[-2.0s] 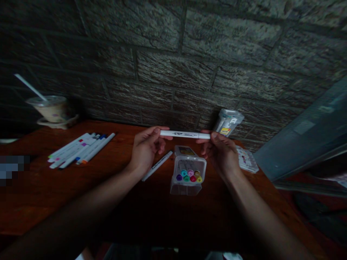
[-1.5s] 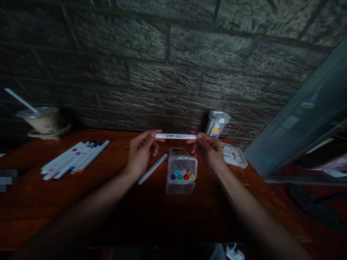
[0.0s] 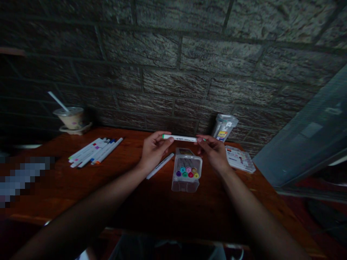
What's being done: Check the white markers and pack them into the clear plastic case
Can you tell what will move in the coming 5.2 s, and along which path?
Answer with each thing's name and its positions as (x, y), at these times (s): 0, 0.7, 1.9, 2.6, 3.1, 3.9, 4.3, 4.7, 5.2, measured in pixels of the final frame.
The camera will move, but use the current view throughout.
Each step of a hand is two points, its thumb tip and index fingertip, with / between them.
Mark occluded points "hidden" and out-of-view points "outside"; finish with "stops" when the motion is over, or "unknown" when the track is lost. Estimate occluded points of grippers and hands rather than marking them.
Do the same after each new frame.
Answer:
white marker with green ends: (184, 139) (185, 140) (181, 141) (181, 142) (183, 144) (190, 137) (195, 136) (192, 137) (191, 133)
left hand: (175, 139)/(172, 135) (177, 141)/(174, 139) (177, 143)/(176, 139) (179, 145)/(176, 139) (181, 146)/(177, 141) (190, 138)/(188, 133) (195, 137)/(195, 132) (191, 138)/(192, 133) (191, 134)/(190, 133)
right hand: (197, 139)/(196, 137) (196, 142)/(196, 137) (190, 147)/(190, 141) (189, 148)/(189, 142) (191, 147)/(189, 142) (195, 144)/(194, 140) (199, 143)/(197, 139) (196, 145)/(195, 141) (198, 143)/(193, 137)

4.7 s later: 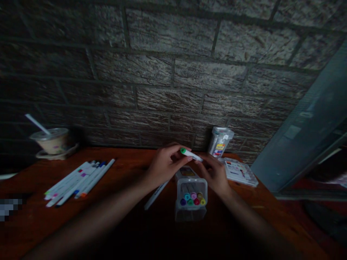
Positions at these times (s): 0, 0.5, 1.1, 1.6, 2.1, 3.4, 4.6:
white marker with green ends: (192, 155) (191, 152) (175, 133) (186, 148) (188, 151) (187, 149) (189, 148)
left hand: (192, 158)/(192, 152) (192, 155)/(190, 152) (175, 136)/(172, 132) (183, 150)/(185, 144) (184, 152)/(189, 146) (190, 155)/(192, 148) (189, 156)/(194, 152)
right hand: (197, 162)/(195, 158) (199, 162)/(194, 155) (182, 138)/(180, 133) (184, 140)/(177, 136) (185, 142)/(182, 137) (185, 144)/(181, 141) (191, 140)/(185, 137)

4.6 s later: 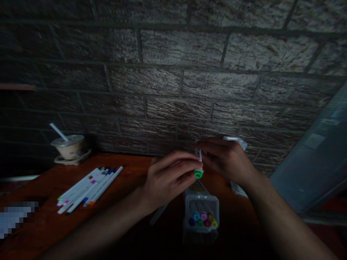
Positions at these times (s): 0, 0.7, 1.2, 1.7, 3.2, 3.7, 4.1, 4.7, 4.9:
white marker with green ends: (198, 161) (198, 161) (197, 163) (198, 164) (199, 157) (199, 158) (195, 166) (194, 173) (194, 174)
left hand: (198, 171)/(204, 168) (200, 172)/(201, 166) (199, 170)/(200, 162) (197, 168)/(201, 160) (198, 168)/(199, 163) (189, 161)/(190, 158) (190, 160)/(192, 156) stops
right hand: (199, 152)/(194, 148) (201, 151)/(197, 148) (196, 160)/(189, 157) (195, 162)/(192, 161) (206, 148)/(201, 144) (199, 165)/(201, 159) (200, 175)/(194, 167) (201, 179)/(192, 161) (201, 178)/(192, 161)

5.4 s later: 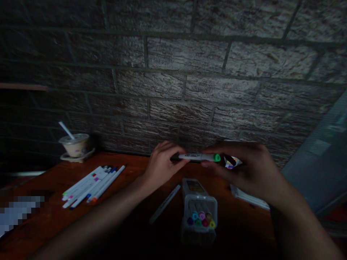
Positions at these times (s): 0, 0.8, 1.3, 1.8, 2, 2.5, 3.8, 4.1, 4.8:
white marker with green ends: (195, 157) (205, 149) (206, 150) (203, 147) (203, 144) (223, 172) (200, 222) (199, 214) (196, 206)
left hand: (187, 158)/(184, 157) (186, 152)/(191, 163) (192, 159)/(192, 154) (189, 154)/(192, 154) (187, 150)/(188, 151) (182, 142)/(185, 148) (198, 186)/(200, 189) stops
right hand: (205, 164)/(201, 154) (218, 136)/(222, 146) (221, 137)/(222, 143) (221, 140)/(221, 142) (222, 144)/(221, 140) (247, 178)/(249, 170) (211, 231)/(197, 226) (204, 223)/(195, 216) (213, 155)/(214, 162)

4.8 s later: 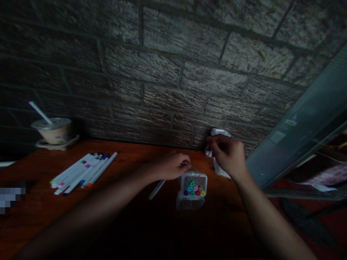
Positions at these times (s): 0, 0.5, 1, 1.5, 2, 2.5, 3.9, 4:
white marker with orange ends: (103, 169) (103, 169) (103, 169) (103, 169) (103, 169) (103, 169) hidden (115, 161)
left hand: (191, 166)/(193, 168) (183, 163)/(184, 166) (175, 153)/(174, 156) (175, 165)/(178, 163) (174, 167)/(179, 164) (172, 169)/(177, 164) unknown
right hand: (207, 141)/(206, 147) (197, 156)/(194, 160) (203, 151)/(198, 154) (204, 186)/(201, 183) (195, 183)/(196, 179) (192, 179)/(191, 181) (203, 154)/(200, 157) (203, 154)/(201, 157)

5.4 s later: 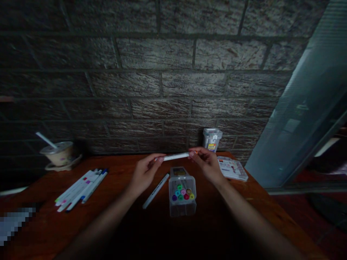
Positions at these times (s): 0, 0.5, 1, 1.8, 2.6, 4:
white marker with orange ends: (177, 156) (170, 160) stops
right hand: (189, 153)/(187, 151) (183, 159)/(184, 155) (182, 160)/(185, 158) (180, 163)/(181, 159) (185, 159)/(183, 155) (182, 160)/(184, 156)

